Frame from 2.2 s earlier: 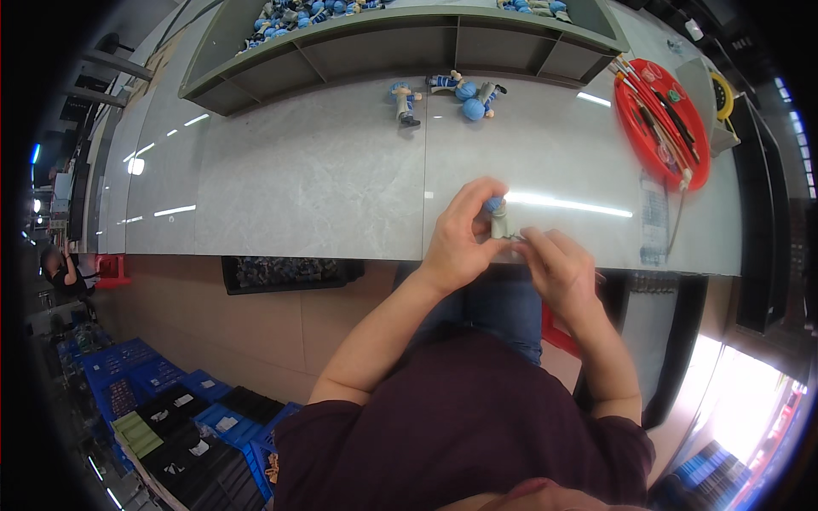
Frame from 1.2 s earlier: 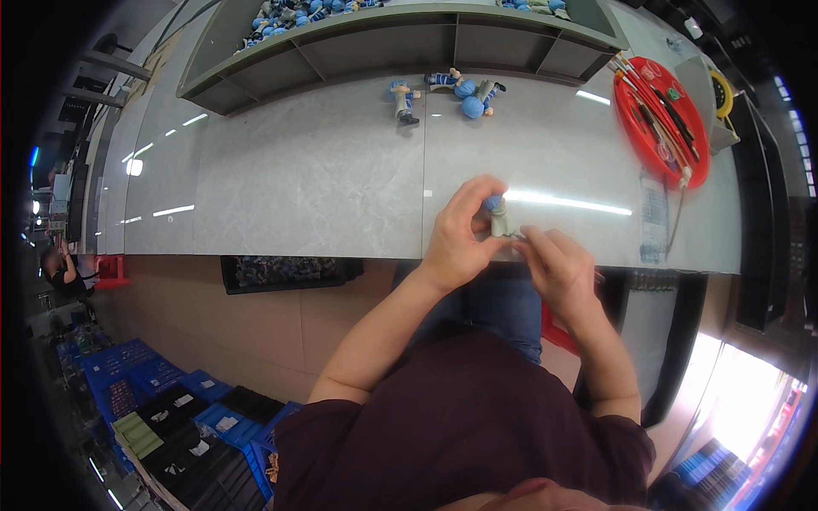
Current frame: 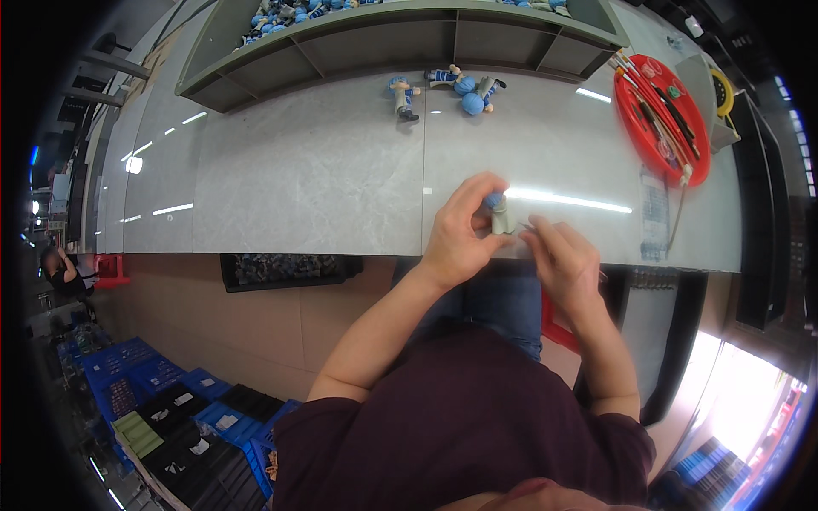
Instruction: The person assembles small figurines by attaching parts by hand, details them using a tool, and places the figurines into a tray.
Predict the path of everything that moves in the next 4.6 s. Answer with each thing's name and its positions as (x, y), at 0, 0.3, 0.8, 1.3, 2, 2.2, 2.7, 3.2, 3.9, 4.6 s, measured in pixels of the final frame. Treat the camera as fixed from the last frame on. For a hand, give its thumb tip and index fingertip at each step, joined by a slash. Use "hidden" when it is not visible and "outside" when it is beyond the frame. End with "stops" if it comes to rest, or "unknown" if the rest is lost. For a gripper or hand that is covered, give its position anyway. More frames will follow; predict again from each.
blue-haired figurine: (497, 212) (496, 213) (500, 214) (642, 257) hidden hidden hidden hidden hidden hidden
black utility knife: (560, 248) (553, 231) (578, 164) stops
left hand: (514, 240)/(507, 187) (510, 241)/(506, 189) (515, 247)/(501, 183) (510, 250)/(482, 166) (503, 237)/(481, 177) (500, 234)/(479, 178) (495, 230)/(483, 176) (486, 228)/(482, 177) (490, 229)/(486, 185) (488, 230)/(487, 189)
right hand: (527, 236)/(534, 221) (526, 221)/(536, 198) (539, 186)/(543, 163) (641, 280)/(653, 247) (671, 286)/(675, 288) (669, 282)/(672, 283) (672, 288)/(674, 286) (616, 292)/(623, 277) (645, 287)/(654, 279) (670, 286)/(672, 284)

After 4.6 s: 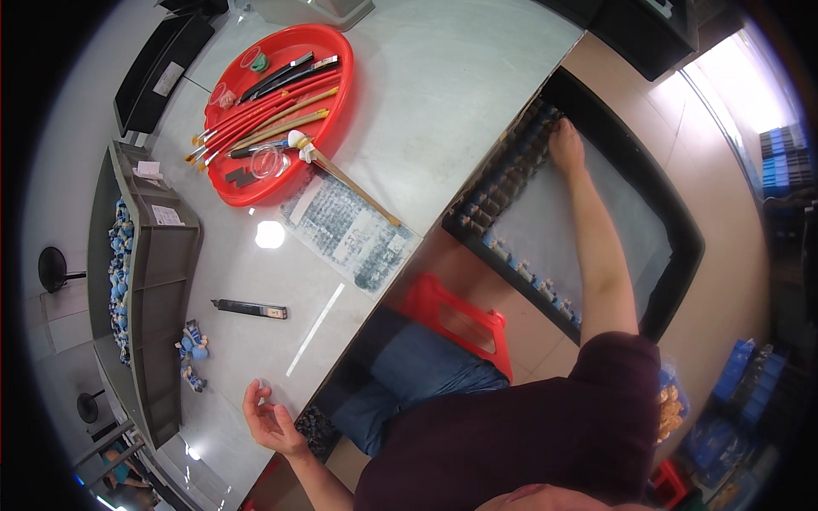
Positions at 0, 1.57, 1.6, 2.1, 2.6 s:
blue-haired figurine: (193, 377) (218, 400) (222, 401) (228, 409) hidden
left hand: (277, 406)/(252, 386) (220, 395)/(199, 383) (224, 400)/(203, 390) (231, 412)/(211, 409) unknown
right hand: (555, 132)/(556, 127) (357, 408)/(331, 407) (360, 405)/(334, 403) (364, 392)/(339, 384) (366, 394)/(341, 385)

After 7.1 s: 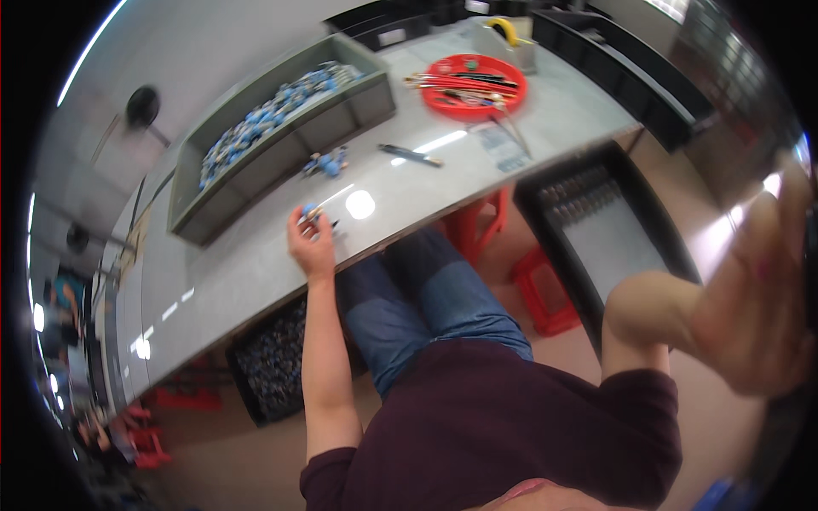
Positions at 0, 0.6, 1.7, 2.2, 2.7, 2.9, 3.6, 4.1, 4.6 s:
blue-haired figurine: (316, 217) (308, 228) (310, 236) (311, 236) (310, 235) (311, 235) (311, 236) (311, 236) hidden
left hand: (322, 216)/(301, 207) (311, 231)/(290, 220) (311, 242)/(289, 228) stops

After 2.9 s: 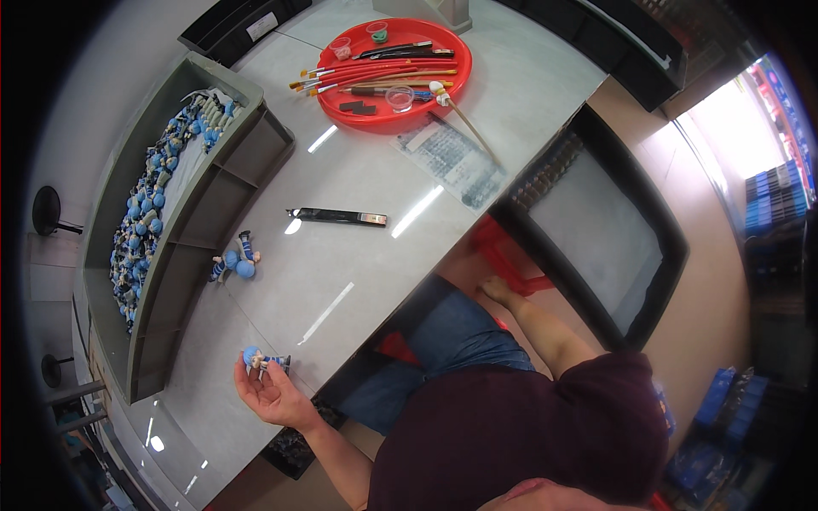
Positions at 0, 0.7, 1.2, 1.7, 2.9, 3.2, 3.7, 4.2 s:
right hand: (476, 288)/(479, 287) (476, 299)/(484, 294) (476, 294)/(486, 290) (480, 290)/(484, 292) (407, 311)/(408, 277) (395, 312)/(384, 285) (395, 312)/(385, 284) (408, 315)/(395, 290)

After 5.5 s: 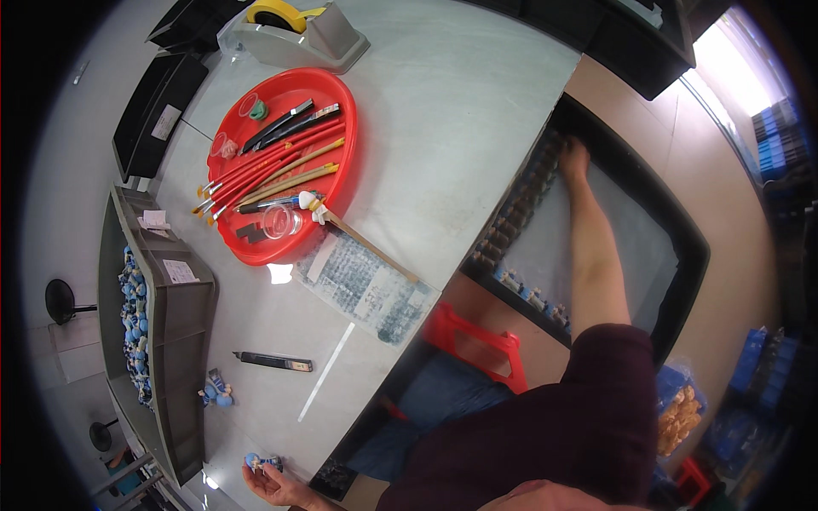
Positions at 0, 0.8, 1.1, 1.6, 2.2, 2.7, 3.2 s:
blue-haired figurine: (263, 462) (264, 457) (265, 456) (264, 433) stops
left hand: (262, 468)/(243, 467) (265, 463)/(244, 461) (269, 461)/(247, 460) (271, 439)/(244, 426) (249, 439)/(239, 424) stops
right hand: (563, 145)/(566, 135) (601, 161)/(602, 149) (521, 254)/(529, 239) (277, 439)/(255, 428) (286, 443)/(267, 427) stops

